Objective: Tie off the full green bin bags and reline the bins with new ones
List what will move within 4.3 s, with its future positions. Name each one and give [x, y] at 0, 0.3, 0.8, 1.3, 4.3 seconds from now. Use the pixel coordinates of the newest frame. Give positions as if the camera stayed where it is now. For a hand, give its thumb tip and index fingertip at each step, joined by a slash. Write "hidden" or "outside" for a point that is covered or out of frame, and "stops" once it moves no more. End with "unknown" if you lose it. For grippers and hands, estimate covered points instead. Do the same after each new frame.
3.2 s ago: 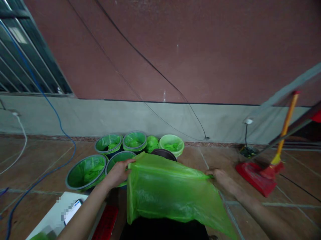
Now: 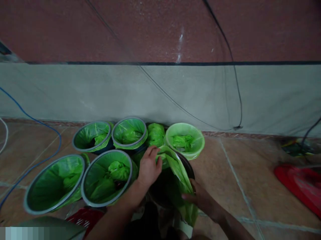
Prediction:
green plastic bin bag: [181, 181] [173, 179] [172, 178] [172, 188] [170, 182]
left hand: [160, 160]/[162, 154] [175, 169]/[175, 173] [172, 172]/[173, 175] [137, 183]/[137, 180] [146, 187]/[148, 186]
right hand: [184, 195]/[182, 183] [175, 189]/[174, 190] [172, 181]/[174, 186] [203, 193]/[204, 189] [198, 196]/[191, 198]

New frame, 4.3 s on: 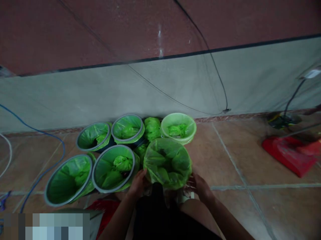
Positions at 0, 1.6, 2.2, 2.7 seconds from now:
right hand: [192, 170]/[186, 174] [180, 182]/[180, 184] [186, 178]/[185, 180] [180, 181]/[175, 175]

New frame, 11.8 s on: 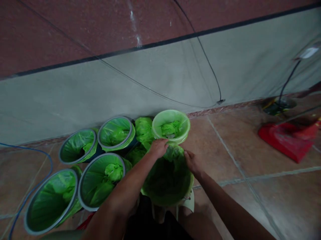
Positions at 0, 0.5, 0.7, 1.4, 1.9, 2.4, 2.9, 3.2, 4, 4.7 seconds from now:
green plastic bin bag: [167, 175] [165, 175] [165, 176] [165, 176] [169, 176] [168, 179] [176, 169] [174, 168] [165, 173] [168, 176]
dark round bin: [167, 177] [167, 177] [167, 177] [165, 178] [169, 177] [168, 180] [175, 171] [173, 170] [165, 175] [167, 178]
left hand: [167, 145]/[168, 142] [158, 154]/[161, 154] [159, 146]/[160, 144] [157, 152]/[155, 140] [166, 141]/[165, 144] [162, 151]/[162, 151] [157, 149]/[153, 139] [167, 140]/[167, 137] [158, 147]/[157, 147] [148, 157]/[147, 157]
right hand: [185, 152]/[181, 152] [183, 162]/[185, 152] [181, 145]/[179, 143] [184, 161]/[181, 159] [179, 144]/[177, 148] [177, 154]/[172, 152] [194, 168]/[202, 163] [194, 145]/[193, 143] [183, 155]/[180, 157] [164, 146]/[165, 149]

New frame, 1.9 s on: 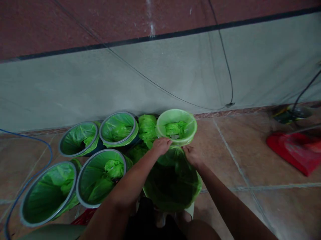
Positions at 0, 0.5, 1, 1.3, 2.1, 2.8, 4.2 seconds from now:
green plastic bin bag: [172, 179] [170, 182] [180, 172] [178, 171] [167, 175] [170, 179] [173, 178]
dark round bin: [172, 181] [170, 183] [179, 174] [178, 174] [167, 177] [170, 180] [172, 180]
left hand: [171, 142]/[169, 145] [165, 152]/[166, 151] [161, 150]/[158, 139] [172, 141]/[173, 138] [162, 147]/[160, 147] [150, 157]/[150, 157] [153, 158]/[149, 151]
right hand: [185, 146]/[181, 150] [181, 157]/[176, 154] [199, 172]/[206, 168] [201, 149]/[200, 146] [188, 158]/[184, 160] [168, 147]/[168, 150] [178, 149]/[177, 148]

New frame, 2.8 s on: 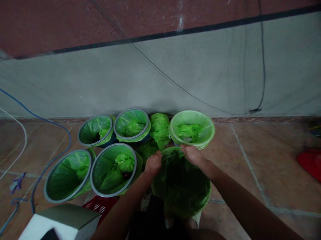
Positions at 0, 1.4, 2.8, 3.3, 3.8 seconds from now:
left hand: [161, 156]/[160, 156] [165, 158]/[161, 150] [160, 157]/[160, 152] [163, 150]/[163, 146] [163, 158]/[161, 157]
right hand: [181, 148]/[180, 151] [191, 152]/[190, 150] [177, 151]/[177, 153] [190, 156]/[195, 150] [180, 153]/[176, 151]

